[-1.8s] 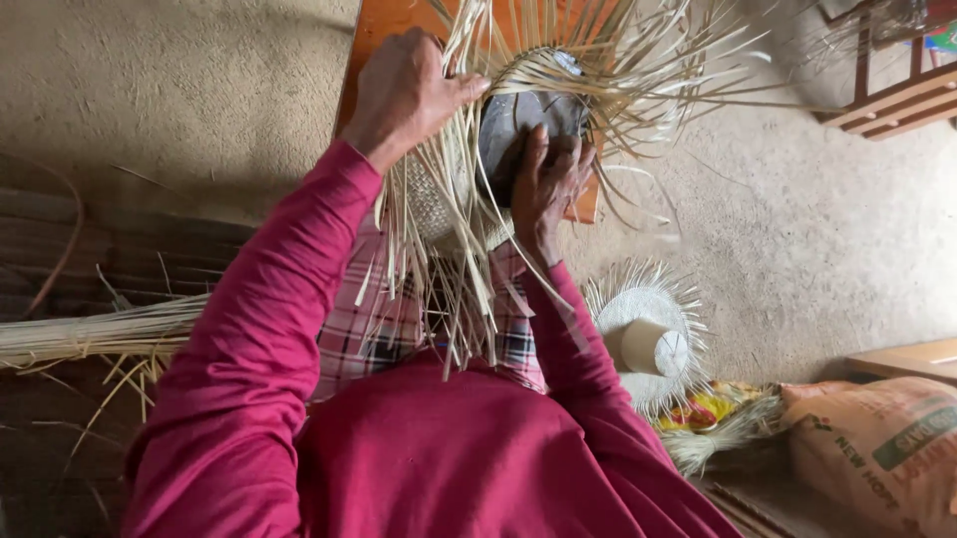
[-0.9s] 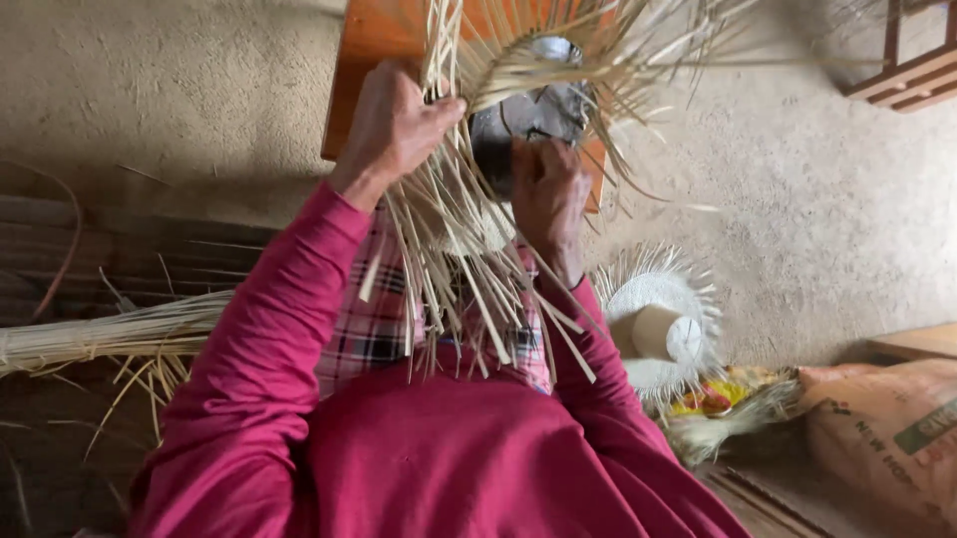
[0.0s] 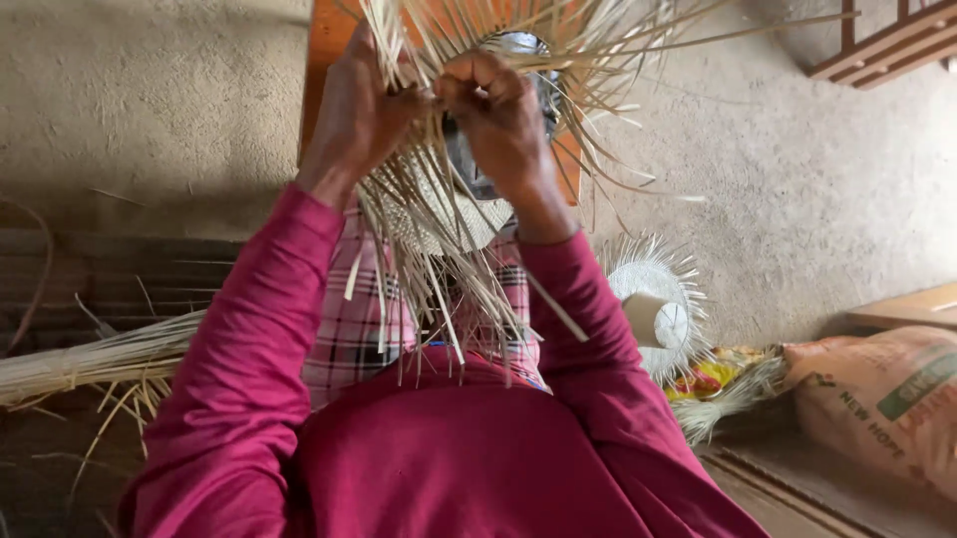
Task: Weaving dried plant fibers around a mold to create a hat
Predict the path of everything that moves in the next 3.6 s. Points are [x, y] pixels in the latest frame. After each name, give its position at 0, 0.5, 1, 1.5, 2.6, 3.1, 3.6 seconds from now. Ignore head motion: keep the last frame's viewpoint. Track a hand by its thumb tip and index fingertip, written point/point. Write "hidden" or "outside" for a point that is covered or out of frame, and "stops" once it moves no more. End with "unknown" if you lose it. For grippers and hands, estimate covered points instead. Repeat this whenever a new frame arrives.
partly woven straw hat on a dark mold: [461, 142] [446, 142] [420, 154] [419, 163] [415, 181] stops
left hand: [434, 86]/outside [405, 139]/[365, 106] [355, 185]/[330, 197] [355, 193]/[359, 203] [353, 192]/[356, 191] [356, 199]/[350, 195] [335, 161]/[345, 162]
right hand: [443, 86]/[441, 94] [330, 228]/[324, 232] [331, 251]/[322, 254] [428, 180]/[407, 128] [344, 147]/[347, 140] [343, 157]/[354, 166] [321, 158]/[339, 164]

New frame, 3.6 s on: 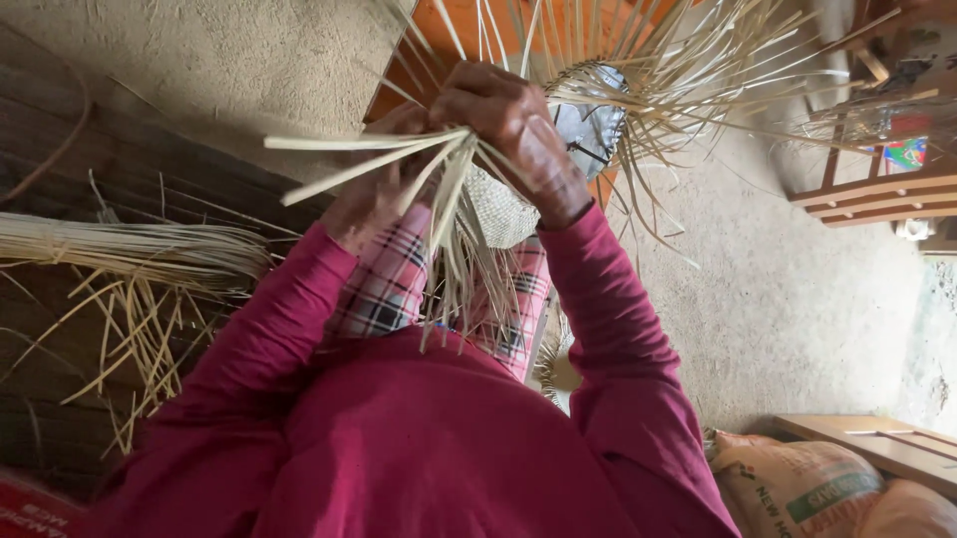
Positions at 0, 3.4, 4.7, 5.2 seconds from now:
left hand: [429, 119]/[444, 122] [465, 122]/[490, 121] [489, 111]/[481, 119] [483, 112]/[490, 95]
right hand: [435, 109]/[448, 120] [469, 92]/[478, 97] [494, 98]/[516, 87] [501, 85]/[508, 89]

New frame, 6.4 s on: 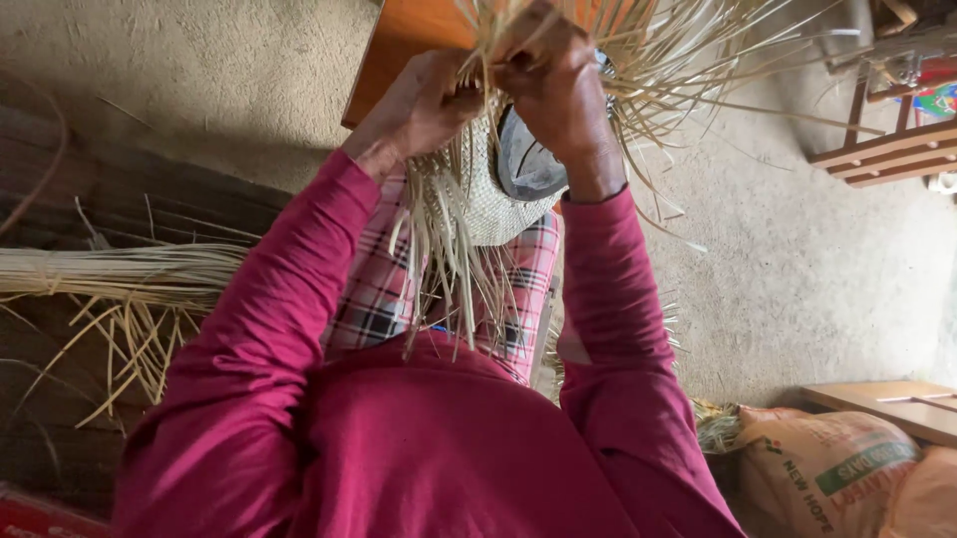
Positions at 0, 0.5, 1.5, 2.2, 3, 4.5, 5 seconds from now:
partly woven straw hat on a dark mold: [490, 143] [487, 142] [501, 138] [509, 134] [518, 137] [526, 123] [496, 129]
left hand: [482, 99]/[490, 85] [490, 93]/[478, 74] [480, 68]/[497, 61] [481, 77]/[496, 39] [497, 82]/[473, 92] [519, 73]/[498, 61] [429, 101]/[462, 56]
right hand: [497, 60]/[496, 63] [501, 86]/[506, 104] [499, 149]/[498, 162] [537, 105]/[536, 125] [520, 88]/[503, 89] [398, 119]/[394, 151] [388, 183]/[379, 176]

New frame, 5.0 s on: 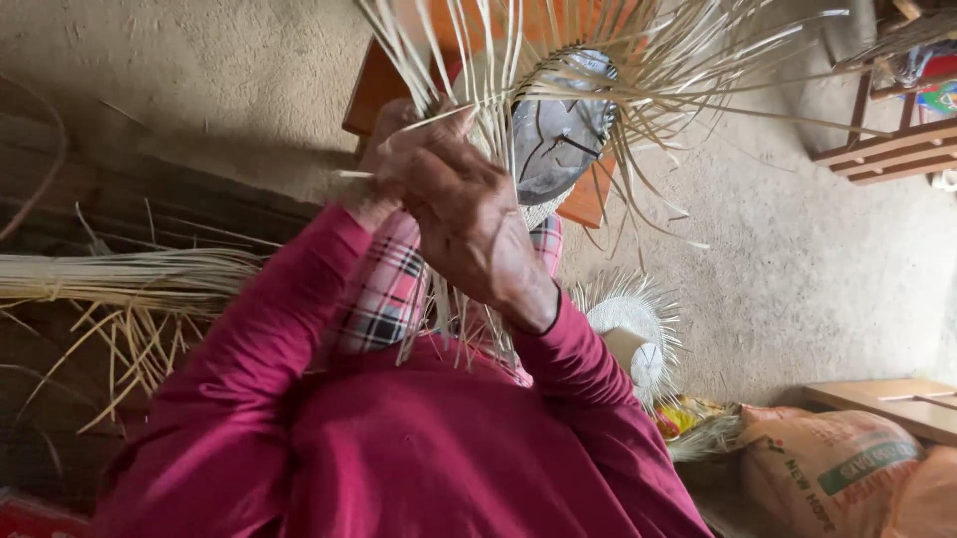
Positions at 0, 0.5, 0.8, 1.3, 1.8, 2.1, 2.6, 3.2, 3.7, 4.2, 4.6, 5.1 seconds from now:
partly woven straw hat on a dark mold: [501, 134] [497, 137] [495, 136] [498, 139] [504, 135] [500, 145] [492, 151] [504, 147] [511, 145] [499, 143] stops
left hand: [435, 105]/[468, 60] [411, 158]/[379, 155] [398, 156]/[382, 161] [416, 142]/[417, 154] [409, 134]/[417, 140] [419, 141]/[418, 139] [391, 141]/[429, 135] [431, 128]/[424, 125] [432, 115]/[437, 122] [443, 109]/[443, 118] [444, 117]/[448, 112] [460, 102]/[463, 102]
right hand: [390, 190]/[382, 184] [389, 215]/[370, 210] [398, 222]/[387, 223] [477, 110]/[449, 101] [414, 130]/[407, 118] [416, 107]/[423, 116] [428, 117]/[438, 127] [440, 101]/[447, 110] [447, 108]/[449, 112] [461, 107]/[468, 106] [453, 98]/[478, 99] [460, 90]/[465, 92]

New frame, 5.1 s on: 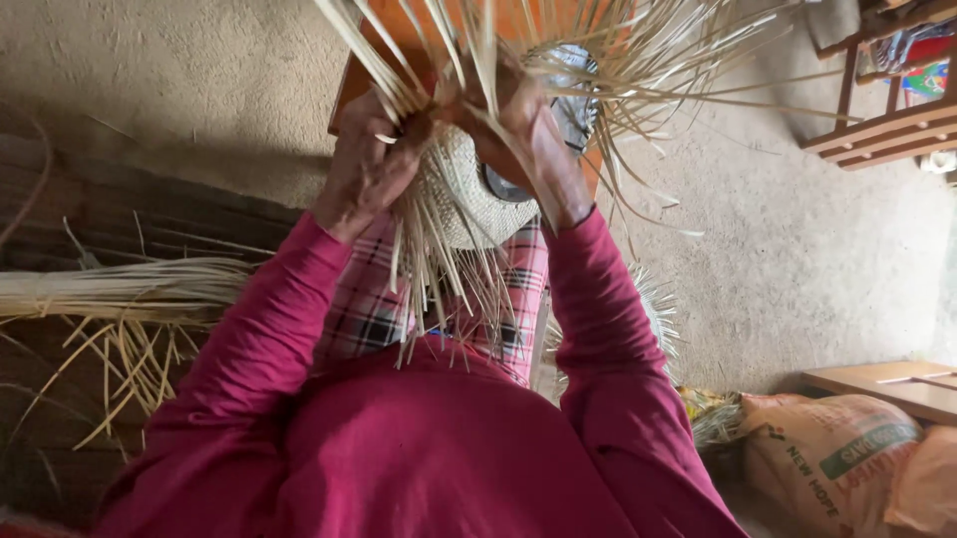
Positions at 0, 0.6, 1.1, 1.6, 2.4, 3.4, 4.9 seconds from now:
left hand: [441, 110]/[445, 110] [447, 105]/[442, 90] [444, 104]/[452, 80] [458, 88]/[449, 69] [458, 92]/[459, 95] [473, 95]/[472, 87] [423, 56]/[477, 75]
right hand: [441, 98]/[446, 100] [448, 93]/[466, 86] [447, 87]/[466, 81] [448, 76]/[457, 64] [479, 94]/[484, 82] [476, 69]/[481, 72] [483, 176]/[483, 168]

